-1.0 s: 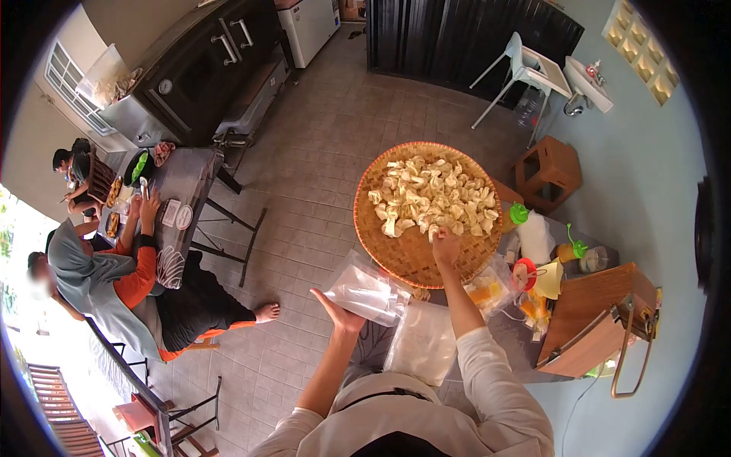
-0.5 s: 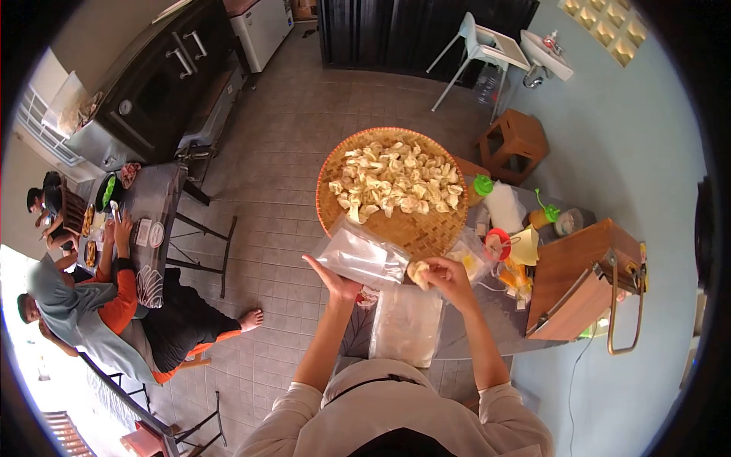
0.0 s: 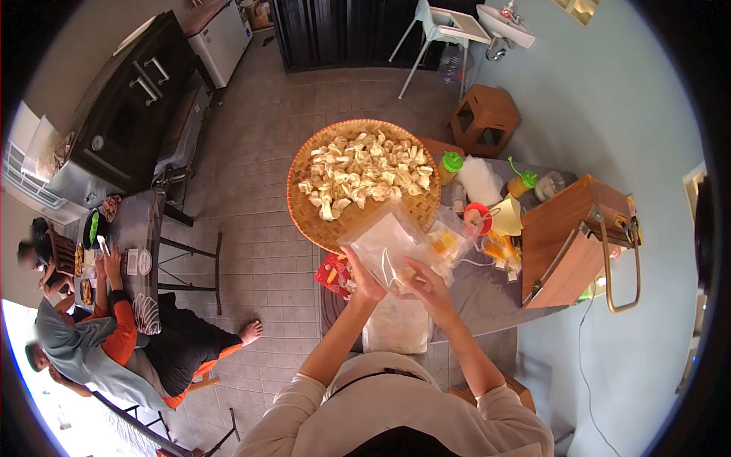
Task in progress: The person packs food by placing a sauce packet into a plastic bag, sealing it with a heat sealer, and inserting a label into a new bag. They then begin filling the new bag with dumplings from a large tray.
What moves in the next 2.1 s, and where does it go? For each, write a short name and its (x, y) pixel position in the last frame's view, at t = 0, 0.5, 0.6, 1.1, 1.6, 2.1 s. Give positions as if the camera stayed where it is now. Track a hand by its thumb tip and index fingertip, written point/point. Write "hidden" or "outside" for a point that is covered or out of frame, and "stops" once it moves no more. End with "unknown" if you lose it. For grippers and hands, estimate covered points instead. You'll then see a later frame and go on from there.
clear plastic bag: (392, 248) (419, 280) (418, 280) (418, 286) (413, 289) (412, 283)
pale dumpling: (403, 274) (398, 271) (396, 270) (390, 275) (385, 274) (381, 269)
left hand: (336, 246)/(371, 231) (362, 261)/(412, 261) (360, 265)/(409, 264) (357, 267)/(398, 265) (373, 277)/(400, 276) (388, 270)/(399, 268)
right hand: (409, 280)/(405, 266) (411, 280)/(407, 263) (414, 280)/(405, 265) (410, 296)/(407, 273) (403, 299)/(396, 279) (405, 291)/(396, 274)

